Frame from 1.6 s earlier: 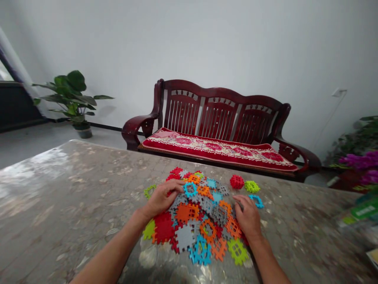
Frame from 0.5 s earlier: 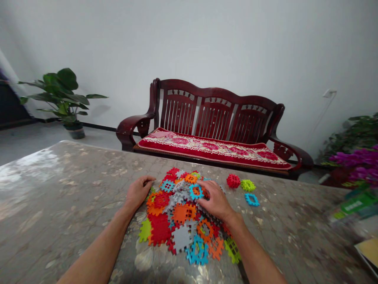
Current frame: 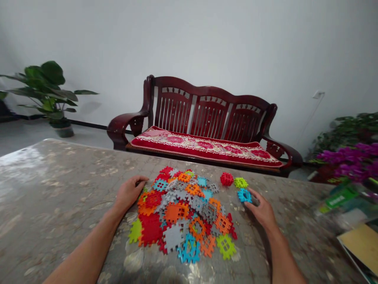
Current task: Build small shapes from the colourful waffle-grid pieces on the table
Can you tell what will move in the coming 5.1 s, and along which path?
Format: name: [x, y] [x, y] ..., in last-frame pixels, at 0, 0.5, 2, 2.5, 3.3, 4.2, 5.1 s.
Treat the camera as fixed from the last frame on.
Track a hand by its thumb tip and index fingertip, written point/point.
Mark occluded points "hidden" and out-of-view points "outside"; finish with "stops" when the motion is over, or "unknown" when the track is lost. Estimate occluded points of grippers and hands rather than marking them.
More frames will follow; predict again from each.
left hand: [144, 182]/[147, 182] [144, 182]/[147, 182] [144, 183]/[147, 182] [144, 183]/[148, 182] [144, 183]/[148, 182] [153, 184]/[152, 187] [153, 184]/[151, 188]
right hand: [247, 202]/[248, 190] [248, 203]/[248, 191] [244, 199]/[252, 191] [243, 198]/[252, 191] [221, 199]/[218, 192] [209, 202]/[206, 199] [204, 204]/[200, 200]

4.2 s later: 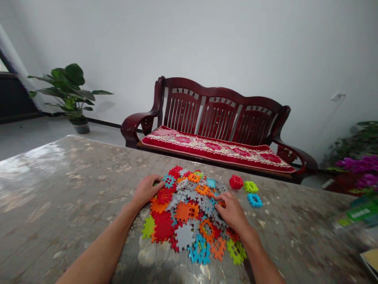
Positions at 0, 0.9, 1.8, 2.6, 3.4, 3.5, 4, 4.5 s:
solid light-blue waffle piece: hidden hidden hidden [217, 196] [223, 190] [225, 192] [227, 195] [228, 195]
right hand: [218, 204]/[215, 201] [213, 206]/[209, 202] [213, 207]/[208, 202] [230, 195]/[227, 193] [227, 193]/[225, 187] [229, 192]/[229, 185] [227, 198]/[229, 189] [227, 198]/[228, 188]

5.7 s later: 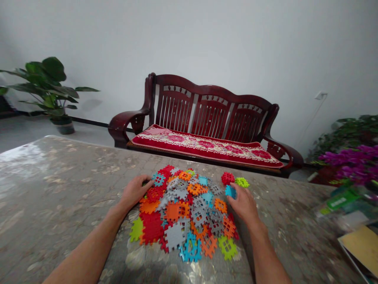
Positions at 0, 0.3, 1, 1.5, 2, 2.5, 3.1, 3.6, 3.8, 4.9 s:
solid light-blue waffle piece: [230, 192] [231, 192] [230, 194] [226, 195] [247, 190] [246, 193] stops
left hand: [154, 182]/[152, 185] [154, 181]/[152, 185] [153, 180]/[152, 184] [153, 181]/[151, 185] [153, 181]/[152, 185] [153, 181]/[152, 185] [154, 181]/[152, 185] [153, 181]/[151, 184] [152, 181]/[151, 183] [145, 183]/[151, 182]
right hand: [231, 195]/[230, 184] [234, 197]/[231, 185] [233, 198]/[230, 187] [227, 198]/[227, 187] [247, 194]/[250, 182] [242, 194]/[253, 184] [242, 194]/[251, 185] [242, 194]/[250, 185] [240, 193]/[250, 185] [224, 205]/[217, 204]

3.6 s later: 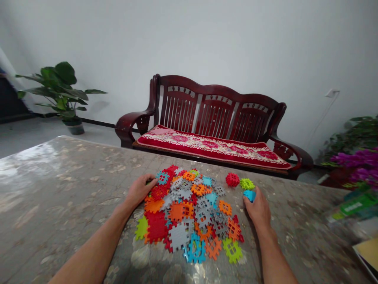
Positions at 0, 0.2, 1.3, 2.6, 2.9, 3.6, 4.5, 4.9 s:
light-blue waffle piece: [213, 200] [213, 200] [216, 200] [216, 206] [216, 208] [215, 213] [226, 200] [226, 201]
right hand: [247, 195]/[256, 187] [245, 195]/[255, 186] [228, 206]/[222, 205] [216, 212]/[210, 202] [218, 214]/[213, 205] [219, 205]/[215, 207] [231, 192]/[229, 192] [226, 200]/[227, 193]

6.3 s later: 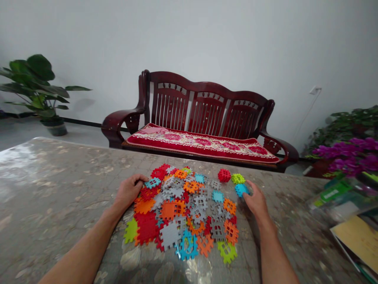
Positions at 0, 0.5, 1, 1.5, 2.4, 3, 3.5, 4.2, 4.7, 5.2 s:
blue arched-frame waffle piece: [187, 246] [187, 246] [187, 246] [187, 246] [188, 237] [218, 192] [217, 192] [216, 192] [245, 187] [243, 189]
right hand: [244, 192]/[245, 181] [238, 190]/[246, 183] [240, 189]/[250, 181] [198, 212]/[199, 209] [187, 247]/[185, 228] [218, 197]/[217, 184] [218, 197]/[214, 183] [220, 197]/[215, 183] [246, 192]/[245, 179] [245, 192]/[245, 177]

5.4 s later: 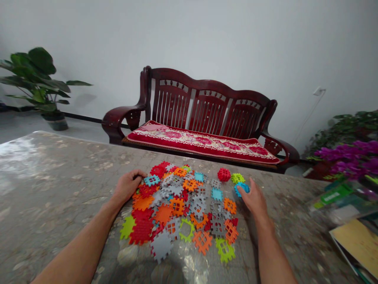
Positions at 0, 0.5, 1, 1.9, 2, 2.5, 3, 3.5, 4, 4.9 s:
grey window waffle piece: [216, 183] [216, 183] [216, 183] [216, 183] [210, 185] [209, 185] [219, 190] [220, 192] [221, 186] [222, 188]
left hand: [141, 179]/[145, 178] [140, 179]/[145, 177] [143, 174]/[147, 169] [147, 176]/[151, 175] [147, 175]/[150, 175] [147, 175]/[151, 174] [147, 175]/[151, 175] [147, 175]/[151, 175] [146, 174]/[150, 175] [135, 171]/[141, 168]
right hand: [239, 186]/[248, 177] [238, 186]/[249, 179] [221, 195]/[218, 190] [214, 190]/[209, 186] [215, 188]/[212, 182] [212, 189]/[212, 180] [224, 195]/[219, 187] [219, 194]/[218, 186] [222, 191]/[221, 183] [225, 191]/[221, 182]

